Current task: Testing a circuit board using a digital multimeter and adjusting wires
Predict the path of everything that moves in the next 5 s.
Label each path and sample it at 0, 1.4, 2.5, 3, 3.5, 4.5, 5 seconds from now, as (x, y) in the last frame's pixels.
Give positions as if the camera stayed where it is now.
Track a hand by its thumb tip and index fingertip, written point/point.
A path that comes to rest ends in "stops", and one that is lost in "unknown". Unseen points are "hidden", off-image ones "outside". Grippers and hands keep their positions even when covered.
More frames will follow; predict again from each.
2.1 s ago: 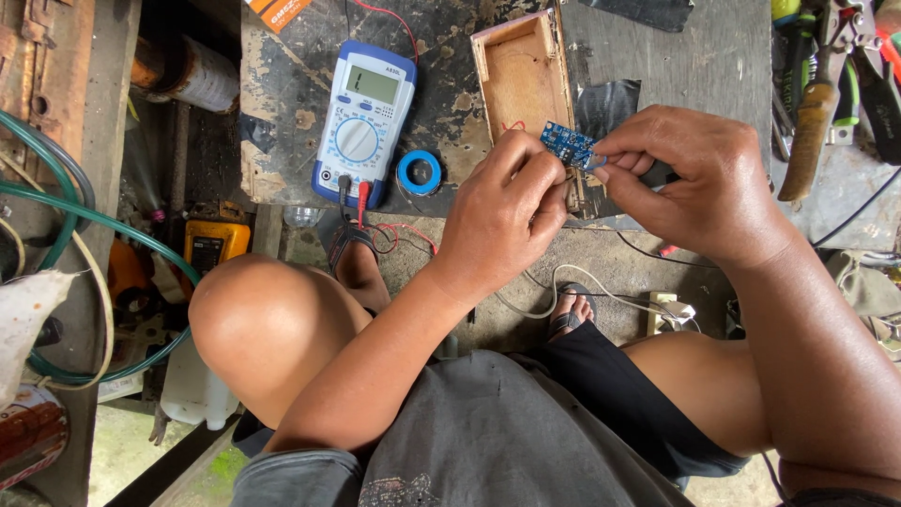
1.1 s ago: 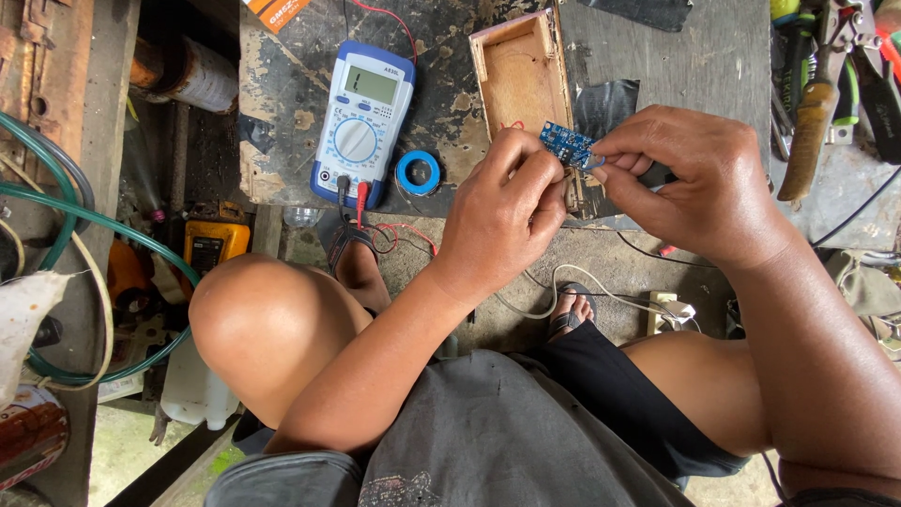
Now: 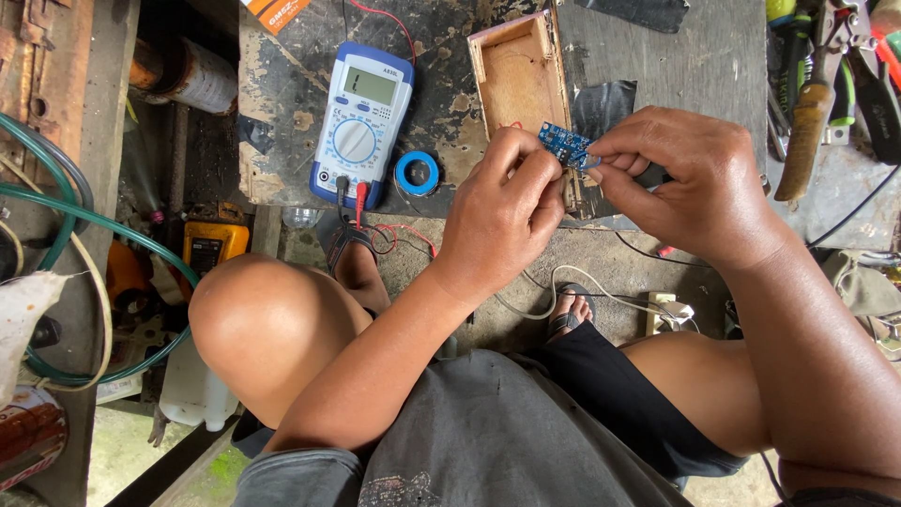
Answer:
right hand: (605, 175)/(600, 152) (605, 174)/(597, 152) (607, 174)/(599, 153) (607, 174)/(599, 153) (606, 175)/(603, 151) (651, 177)/(655, 174) (643, 197)/(632, 173)

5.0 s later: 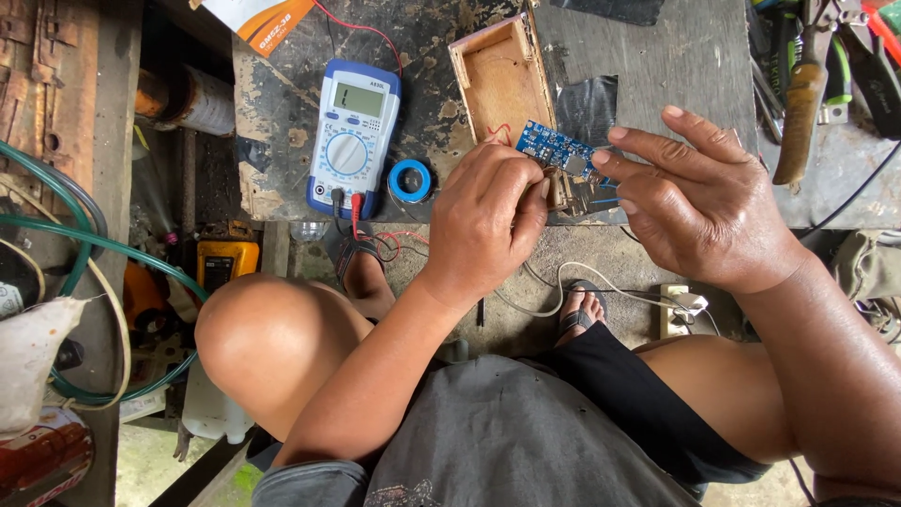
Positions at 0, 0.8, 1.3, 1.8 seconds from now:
grey cable with stripped wire ends: (535, 314) (546, 315) (547, 285) (546, 201)
left hand: (536, 185)/(534, 182) (542, 187)/(538, 181) (543, 187)/(549, 176) (522, 170)/(521, 163)
right hand: (630, 194)/(615, 171) (637, 193)/(627, 180) (640, 194)/(628, 170) (635, 193)/(649, 194)

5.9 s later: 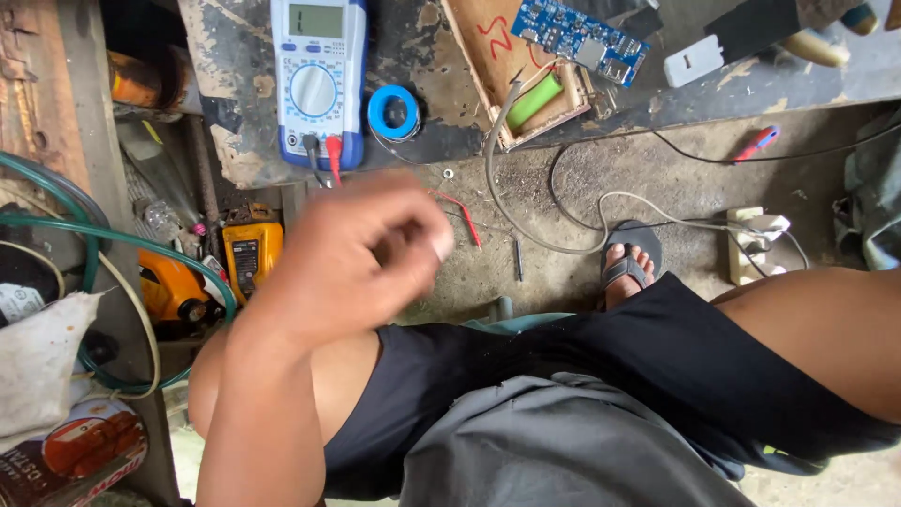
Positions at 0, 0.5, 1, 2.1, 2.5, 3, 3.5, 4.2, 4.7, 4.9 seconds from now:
blue circuit board: (580, 38) (580, 38) (580, 38) (531, 39) (533, 40) (544, 21) (543, 28) (543, 25) (555, 24) (552, 24)
red multimeter probe: (470, 225) (470, 225) (450, 221) (490, 231) (491, 226) (473, 250) hidden (39, 83) (310, 26) (354, 8)
black multimeter probe: (517, 258) (517, 258) (517, 258) hidden hidden (442, 286) (437, 380) hidden outside outside
left hand: (430, 243)/(436, 248) (406, 325)/(406, 292) (461, 230)/(444, 231) (498, 259)/(489, 258) (496, 258)/(488, 255) (459, 268)/(446, 263) (415, 333)/(421, 331) (190, 140)/(157, 94) (360, 10)/outside outside

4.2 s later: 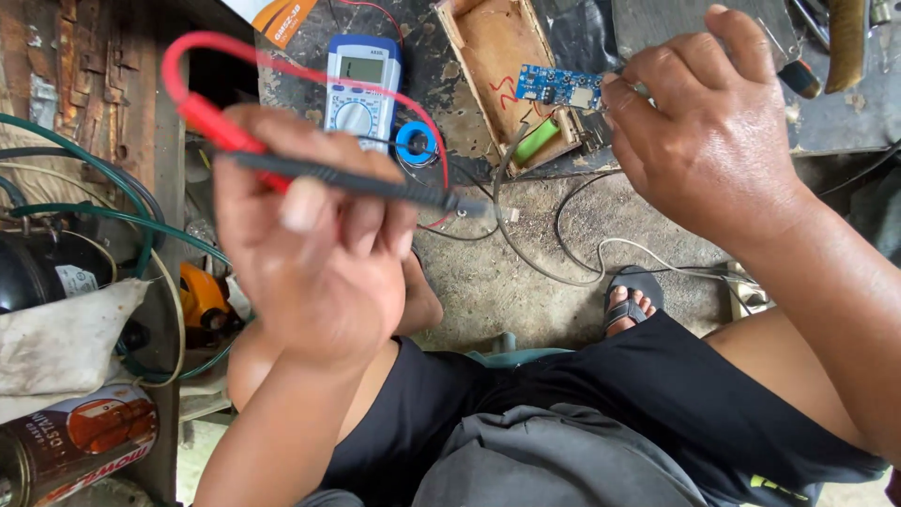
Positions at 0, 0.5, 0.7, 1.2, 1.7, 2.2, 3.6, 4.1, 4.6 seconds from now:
red multimeter probe: (232, 138) (384, 94) (407, 78) (499, 67) (349, 43) (418, 8) (490, 70) (483, 67) (483, 66)
black multimeter probe: (359, 183) (428, 74) (456, 61) (570, 38) outside (657, 36) (664, 61) (661, 69) (644, 88)
left hand: (318, 177)/(305, 148) (427, 86)/(419, 68) (453, 76)/(445, 54) (524, 81)/(548, 25) (335, 33)/outside (442, 18)/outside (516, 78)/(487, 69) (507, 77)/(481, 69) (505, 80)/(479, 72)
right hand: (625, 102)/(615, 82) (636, 98)/(620, 81) (625, 80)/(608, 56) (590, 73)/(587, 46) (668, 17)/outside (619, 64)/(642, 39) (626, 77)/(636, 51) (623, 90)/(629, 70) (622, 110)/(614, 88)

